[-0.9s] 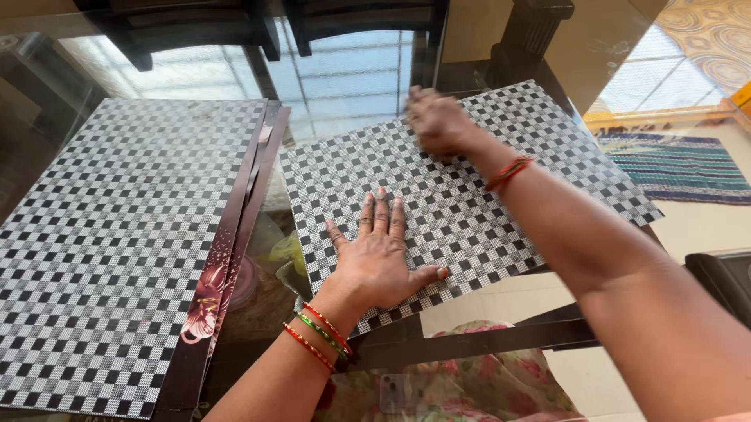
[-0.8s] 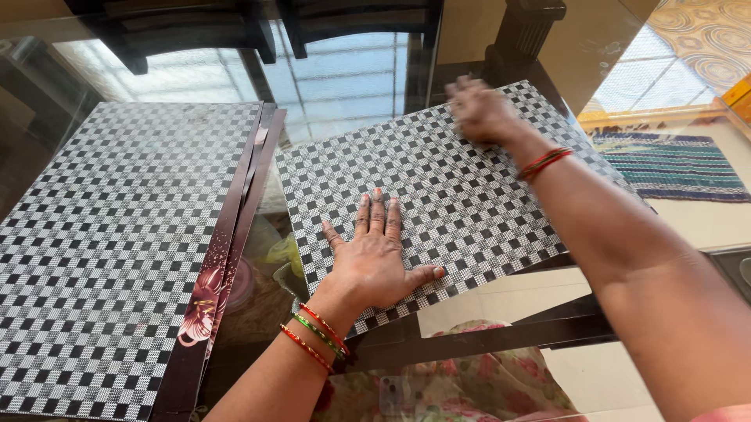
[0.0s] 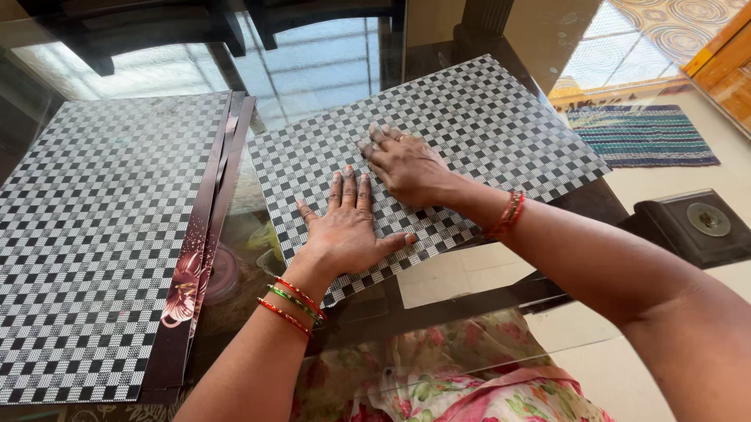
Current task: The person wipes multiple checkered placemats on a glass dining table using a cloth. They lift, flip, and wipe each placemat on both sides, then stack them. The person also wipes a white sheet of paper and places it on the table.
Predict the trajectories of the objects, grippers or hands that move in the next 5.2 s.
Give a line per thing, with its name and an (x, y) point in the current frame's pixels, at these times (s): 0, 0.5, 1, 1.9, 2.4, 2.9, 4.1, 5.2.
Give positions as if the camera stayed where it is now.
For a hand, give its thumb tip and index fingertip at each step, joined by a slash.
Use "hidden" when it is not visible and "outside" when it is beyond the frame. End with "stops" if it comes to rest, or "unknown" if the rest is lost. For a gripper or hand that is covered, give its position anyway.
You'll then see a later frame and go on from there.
black and white checkered placemat: (417, 166) (413, 172) (414, 169) (410, 169) (407, 168) (415, 167) (431, 112) (460, 57)
black and white checkered placemat: (100, 225) (100, 225) (100, 225) (100, 225) (100, 225) (100, 225) (100, 225) (71, 242)
small wiping cloth: (378, 131) hidden hidden hidden hidden hidden hidden (445, 69)
left hand: (413, 238)/(363, 176) (356, 227)/(318, 170) (310, 220)/(286, 175) (322, 223)/(286, 183) (396, 234)/(368, 176) (395, 237)/(371, 177) (390, 220)/(363, 172) (251, 189)/(197, 176)
right hand: (374, 165)/(368, 140) (495, 112)/(488, 95) (417, 131)/(430, 112) (437, 174)/(428, 157) (456, 154)/(457, 125) (528, 141)/(522, 120) (427, 155)/(424, 126) (435, 68)/(433, 69)

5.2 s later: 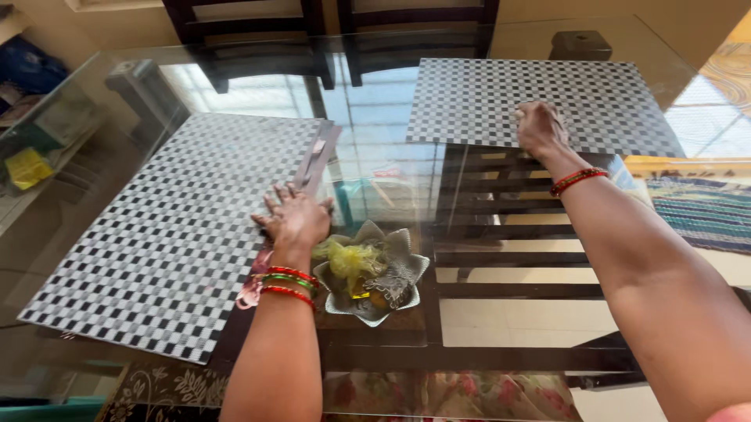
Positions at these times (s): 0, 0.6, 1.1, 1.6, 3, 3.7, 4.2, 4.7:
black and white checkered placemat: (534, 104) (531, 102) (531, 102) (531, 102) (531, 102) (531, 102) (526, 91) (492, 82)
black and white checkered placemat: (188, 220) (176, 231) (187, 233) (164, 241) (506, 259) (500, 244) (499, 220) (499, 217)
small wiping cloth: (520, 114) hidden hidden (320, 176) hidden hidden hidden hidden
left hand: (330, 199)/(286, 181) (295, 202)/(274, 190) (285, 195)/(286, 201) (272, 175)/(272, 175) (382, 207)/(344, 205) (402, 223)/(365, 188) (410, 224)/(372, 187) (412, 224)/(374, 186)
right hand: (511, 112)/(508, 112) (318, 206)/(300, 198) (315, 203)/(303, 190) (327, 179)/(314, 163) (536, 249)/(518, 228) (499, 150)/(483, 138) (481, 125)/(469, 112) (485, 124)/(457, 119)

